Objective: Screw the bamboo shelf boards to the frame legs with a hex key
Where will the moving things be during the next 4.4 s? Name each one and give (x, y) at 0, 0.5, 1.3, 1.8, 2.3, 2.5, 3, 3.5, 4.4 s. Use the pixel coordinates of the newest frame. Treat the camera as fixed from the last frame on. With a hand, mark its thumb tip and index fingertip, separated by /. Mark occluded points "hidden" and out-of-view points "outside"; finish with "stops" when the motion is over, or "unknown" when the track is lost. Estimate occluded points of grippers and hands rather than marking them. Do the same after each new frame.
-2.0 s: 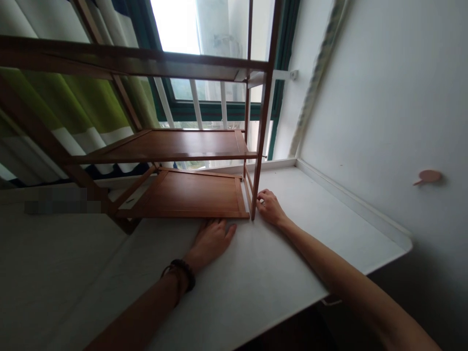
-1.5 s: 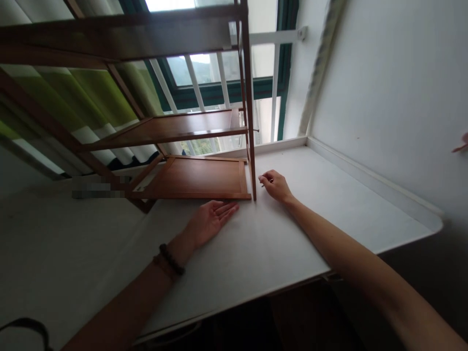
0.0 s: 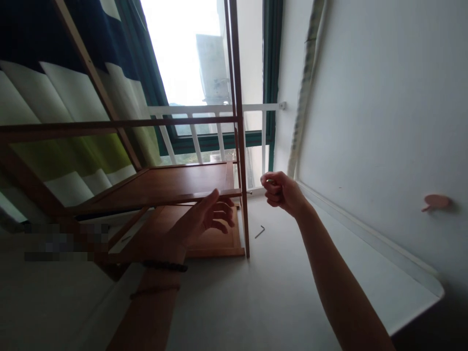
left hand: (221, 192)/(234, 206) (226, 187)/(231, 203) (230, 188)/(231, 203) (232, 188)/(232, 204) (233, 186)/(233, 204) (232, 186)/(234, 205) (239, 235)/(236, 260) (220, 258)/(223, 262) (223, 241)/(224, 239)
right hand: (268, 175)/(266, 183) (257, 188)/(256, 201) (247, 189)/(255, 204) (249, 188)/(256, 204) (249, 190)/(257, 204) (250, 189)/(257, 204) (256, 190)/(260, 208) (261, 234)/(258, 241) (259, 230)/(258, 230)

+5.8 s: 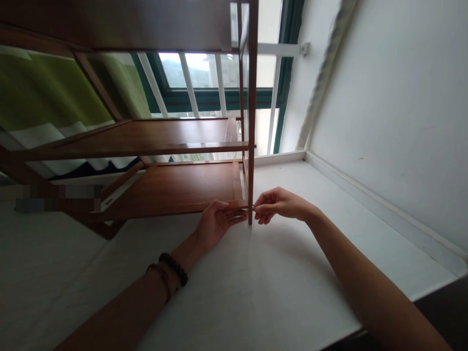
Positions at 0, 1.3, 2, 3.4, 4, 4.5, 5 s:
brown bamboo shelf board: (181, 189) (161, 191) (172, 192) (179, 189) (191, 186) stops
left hand: (229, 205)/(243, 205) (235, 212)/(243, 208) (251, 213)/(248, 204) (239, 204)/(241, 205) (251, 212)/(245, 205) (251, 210)/(246, 202) (239, 202)/(243, 204)
right hand: (257, 211)/(255, 212) (255, 208)/(258, 214) (254, 206)/(258, 214) (269, 208)/(264, 199) (268, 196)/(267, 199) (270, 200)/(261, 200) (271, 204)/(262, 204)

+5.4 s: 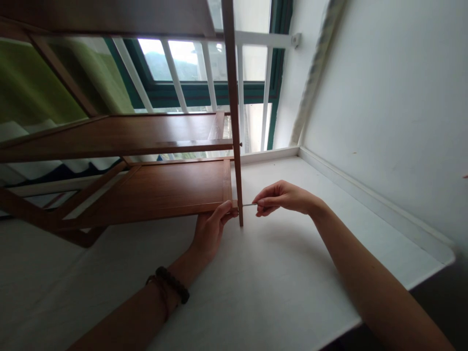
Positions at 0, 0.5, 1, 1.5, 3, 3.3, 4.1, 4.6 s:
left hand: (231, 204)/(233, 205) (232, 205)/(239, 208) (231, 202)/(247, 200) stops
right hand: (262, 204)/(253, 205) (255, 206)/(258, 212) (253, 203)/(255, 209) (258, 198)/(250, 203) (259, 201)/(258, 216) (258, 201)/(261, 208) (261, 203)/(254, 211) (262, 197)/(260, 194)

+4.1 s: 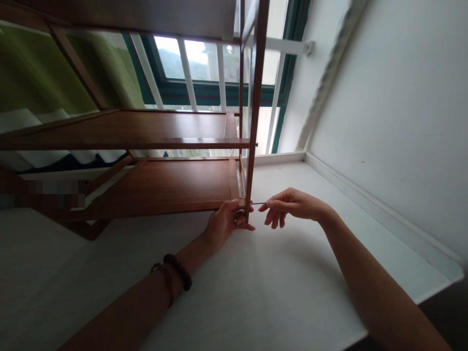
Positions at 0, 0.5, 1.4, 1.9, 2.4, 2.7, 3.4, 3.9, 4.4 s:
right hand: (269, 206)/(261, 214) (270, 199)/(267, 196) (274, 204)/(264, 201) (264, 196)/(273, 208) (268, 203)/(263, 201) (263, 197)/(261, 202) (270, 196)/(262, 206) (266, 196)/(263, 199) (269, 203)/(262, 205)

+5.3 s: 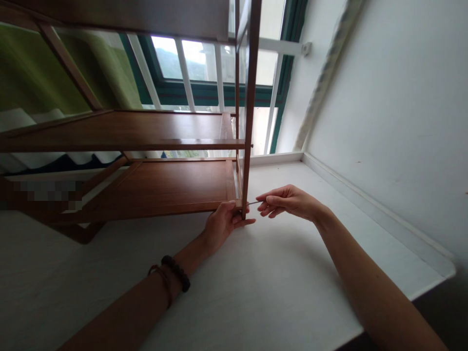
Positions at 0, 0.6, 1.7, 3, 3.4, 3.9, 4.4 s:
left hand: (237, 203)/(248, 206) (237, 204)/(251, 206) (235, 202)/(244, 202) (232, 197)/(247, 201) (225, 194)/(243, 194) (229, 201)/(246, 196) (231, 200)/(246, 198)
right hand: (269, 200)/(258, 201) (254, 202)/(254, 213) (265, 196)/(255, 189) (267, 196)/(264, 195) (266, 199)/(262, 198) (261, 205)/(263, 211) (259, 204)/(261, 213)

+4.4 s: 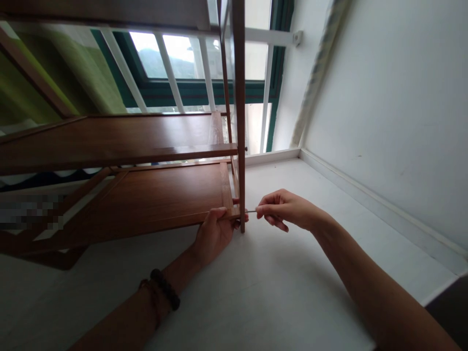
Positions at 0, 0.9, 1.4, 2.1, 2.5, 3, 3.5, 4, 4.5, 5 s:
right hand: (257, 211)/(261, 220) (265, 205)/(263, 203) (265, 205)/(262, 202) (262, 213)/(266, 221) (259, 209)/(263, 218) (275, 223)/(257, 213) (268, 207)/(258, 215) (263, 202)/(259, 203) (266, 207)/(258, 205) (262, 206)/(269, 222)

